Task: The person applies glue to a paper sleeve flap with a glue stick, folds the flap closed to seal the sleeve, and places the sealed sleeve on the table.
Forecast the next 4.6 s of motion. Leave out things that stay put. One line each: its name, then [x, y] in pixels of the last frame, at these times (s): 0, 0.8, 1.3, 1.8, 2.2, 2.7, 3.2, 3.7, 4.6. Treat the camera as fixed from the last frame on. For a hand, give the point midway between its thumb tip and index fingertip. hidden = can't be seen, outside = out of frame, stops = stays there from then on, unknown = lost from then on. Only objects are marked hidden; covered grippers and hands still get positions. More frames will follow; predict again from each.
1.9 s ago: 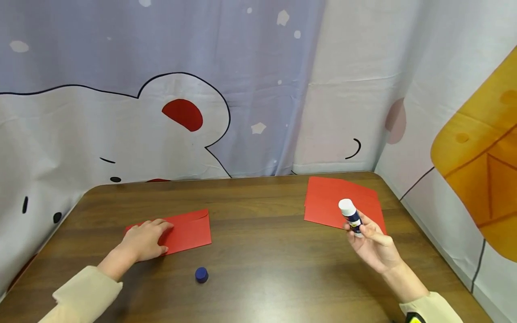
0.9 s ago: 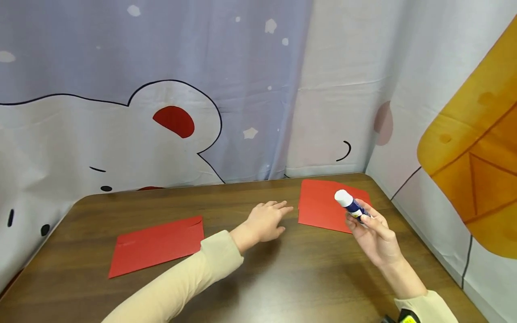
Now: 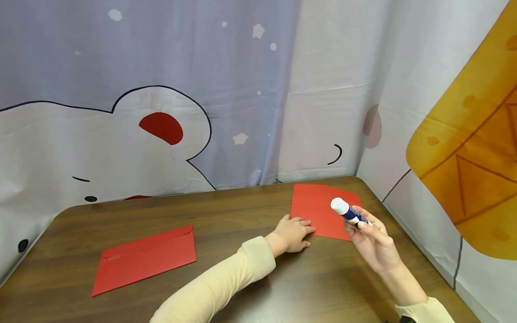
blue and white glue stick: [351, 214] [343, 213] [329, 217] [322, 223] [313, 229] [295, 234] [293, 230] [307, 225] [335, 215]
red paper envelope: [326, 213] [308, 239] [285, 252] [272, 266] [269, 277] [268, 273] [266, 272] [266, 270] [253, 226]
left hand: [311, 236] [285, 259] [273, 281] [257, 296] [247, 303] [254, 296] [252, 297] [253, 286] [250, 256]
right hand: [353, 217] [346, 217] [332, 219] [325, 223] [317, 228] [299, 231] [294, 225] [308, 219] [338, 210]

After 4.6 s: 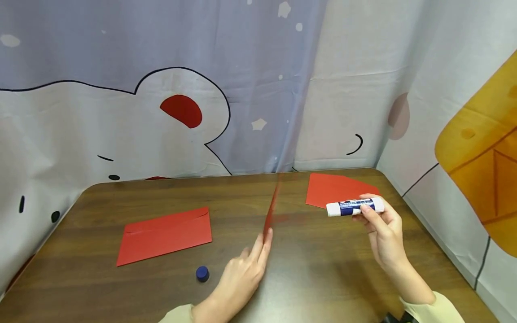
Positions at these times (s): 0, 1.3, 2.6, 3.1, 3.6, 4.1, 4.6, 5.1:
blue and white glue stick: [355, 207] [357, 209] [328, 217] [305, 218] [293, 232] [292, 234] [279, 233] [265, 234]
red paper envelope: [271, 214] [276, 258] [277, 251] [282, 251] stops
left hand: [265, 243] [274, 275] [277, 275] [281, 281] [280, 278] [282, 283] [282, 290] [283, 290]
right hand: [358, 202] [362, 203] [330, 210] [305, 213] [291, 228] [289, 231] [275, 231] [261, 232]

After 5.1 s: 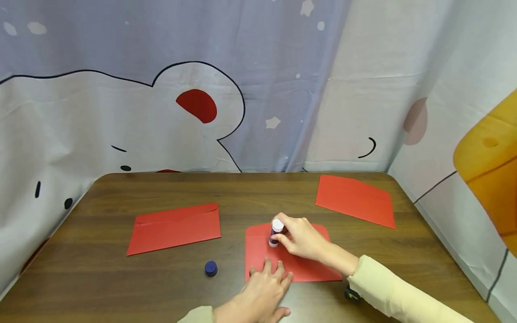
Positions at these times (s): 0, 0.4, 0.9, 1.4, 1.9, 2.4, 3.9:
blue and white glue stick: [275, 233] [262, 233] [261, 224] [260, 231] [259, 232] [283, 233] [344, 237]
right hand: [272, 231] [259, 231] [258, 221] [258, 228] [256, 230] [280, 230] [340, 234]

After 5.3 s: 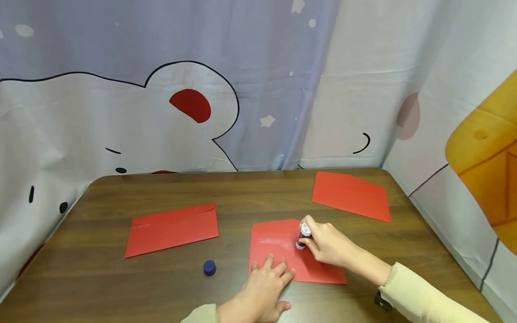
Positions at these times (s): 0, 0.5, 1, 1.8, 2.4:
blue and white glue stick: [303, 237] [295, 236] [301, 237] [293, 233] [317, 228]
right hand: [298, 233] [291, 232] [297, 234] [289, 229] [314, 225]

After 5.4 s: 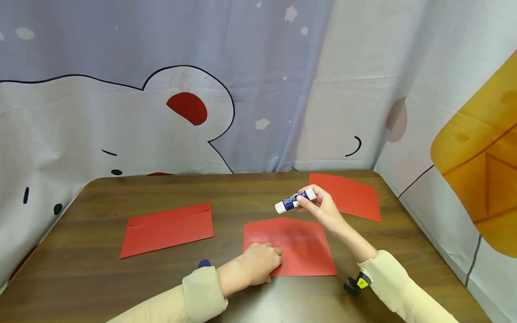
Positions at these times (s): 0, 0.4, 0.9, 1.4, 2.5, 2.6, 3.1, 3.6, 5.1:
blue and white glue stick: [295, 201] [313, 199] [317, 204] [321, 208] [323, 211] [323, 210] [322, 210] [322, 212] [322, 215]
left hand: [271, 272] [277, 251] [274, 236] [275, 235] [277, 235] [278, 236] [278, 245] [278, 248] [287, 247]
right hand: [297, 196] [316, 195] [320, 200] [325, 203] [327, 207] [327, 207] [326, 207] [326, 209] [326, 212]

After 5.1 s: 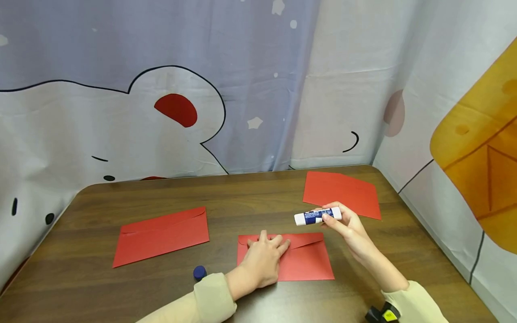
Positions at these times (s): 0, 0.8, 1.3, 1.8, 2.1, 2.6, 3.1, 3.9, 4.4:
blue and white glue stick: [317, 216] [319, 215] [319, 214] [318, 214] [318, 212] [322, 213] [325, 214] [328, 212] [329, 212]
left hand: [283, 249] [286, 249] [284, 251] [291, 248] [294, 250] [304, 248] [305, 247] [307, 253] [313, 252]

